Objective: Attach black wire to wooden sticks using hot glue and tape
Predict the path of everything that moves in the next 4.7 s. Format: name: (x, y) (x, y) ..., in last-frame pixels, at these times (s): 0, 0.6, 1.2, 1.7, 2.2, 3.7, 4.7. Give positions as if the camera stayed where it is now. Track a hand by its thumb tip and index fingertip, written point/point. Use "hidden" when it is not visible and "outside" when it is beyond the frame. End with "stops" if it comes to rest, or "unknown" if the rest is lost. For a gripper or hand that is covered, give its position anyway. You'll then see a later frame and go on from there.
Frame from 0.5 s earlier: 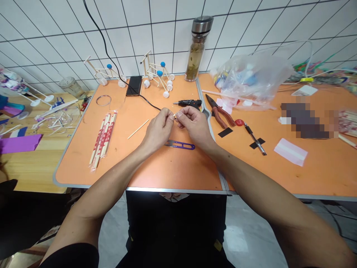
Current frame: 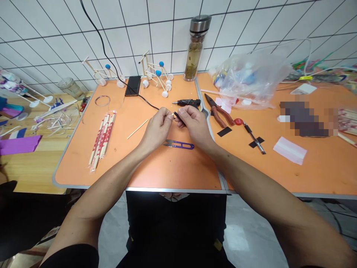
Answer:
right hand: (178, 108)/(178, 117) (173, 111)/(178, 118) (175, 112)/(178, 118) (175, 111)/(179, 116) (174, 112)/(181, 110) (175, 113)/(179, 117) (175, 112)/(180, 117)

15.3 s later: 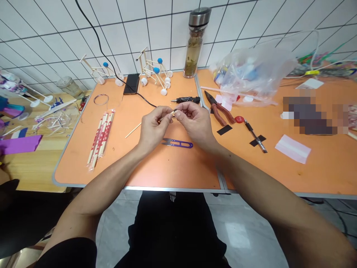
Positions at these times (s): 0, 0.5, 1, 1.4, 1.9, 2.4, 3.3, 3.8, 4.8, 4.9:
short wooden stick: (172, 113) (166, 108) (170, 111) (173, 115) stops
small piece of black tape: (175, 111) (167, 104) (172, 107) (178, 118) (174, 114) (174, 113) (174, 111) stops
left hand: (177, 113)/(173, 116) (172, 107)/(167, 110) (175, 112)/(172, 114) (169, 117)/(175, 119) (167, 116)/(172, 117) (169, 115)/(173, 117) (172, 114)/(172, 119) (175, 112)/(172, 118) (179, 115)/(174, 115) (177, 115)/(175, 117)
right hand: (171, 110)/(175, 112) (169, 120)/(171, 108) (177, 107)/(177, 108) (179, 104)/(178, 116) (172, 112)/(177, 117) (171, 112)/(176, 115) (170, 112)/(175, 114) (170, 111)/(175, 113) (174, 112)/(177, 114) (174, 111)/(177, 114)

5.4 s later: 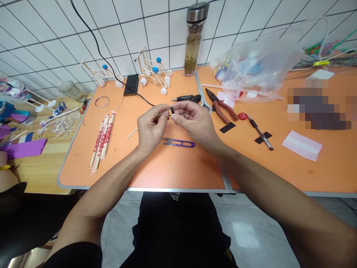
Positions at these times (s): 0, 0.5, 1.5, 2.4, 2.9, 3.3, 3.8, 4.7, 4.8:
left hand: (171, 110)/(172, 110) (169, 112)/(174, 115) (175, 110)/(174, 114) (178, 113)/(171, 116) (176, 111)/(170, 117) (176, 110)/(170, 116) (177, 109)/(171, 116) stops
right hand: (167, 115)/(172, 109) (173, 108)/(176, 114) (171, 111)/(177, 113) stops

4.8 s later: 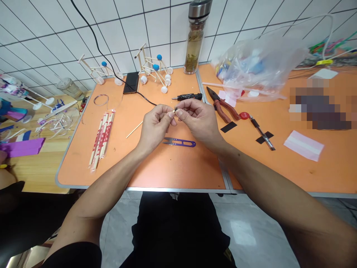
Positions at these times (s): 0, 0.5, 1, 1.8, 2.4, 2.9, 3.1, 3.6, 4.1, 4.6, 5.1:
left hand: (180, 109)/(173, 116) (179, 109)/(174, 117) (175, 113)/(177, 111) (169, 110)/(173, 110) (169, 111)/(174, 109) (171, 113)/(176, 112) (171, 112)/(175, 112) (172, 110)/(173, 110) (174, 107)/(173, 110) (177, 107)/(173, 110) (179, 108)/(172, 111)
right hand: (171, 110)/(176, 112) (172, 109)/(177, 112) (173, 109)/(176, 111) (170, 112)/(173, 111) (173, 106)/(177, 112) (178, 101)/(176, 112) (171, 107)/(176, 115) (173, 107)/(177, 114) stops

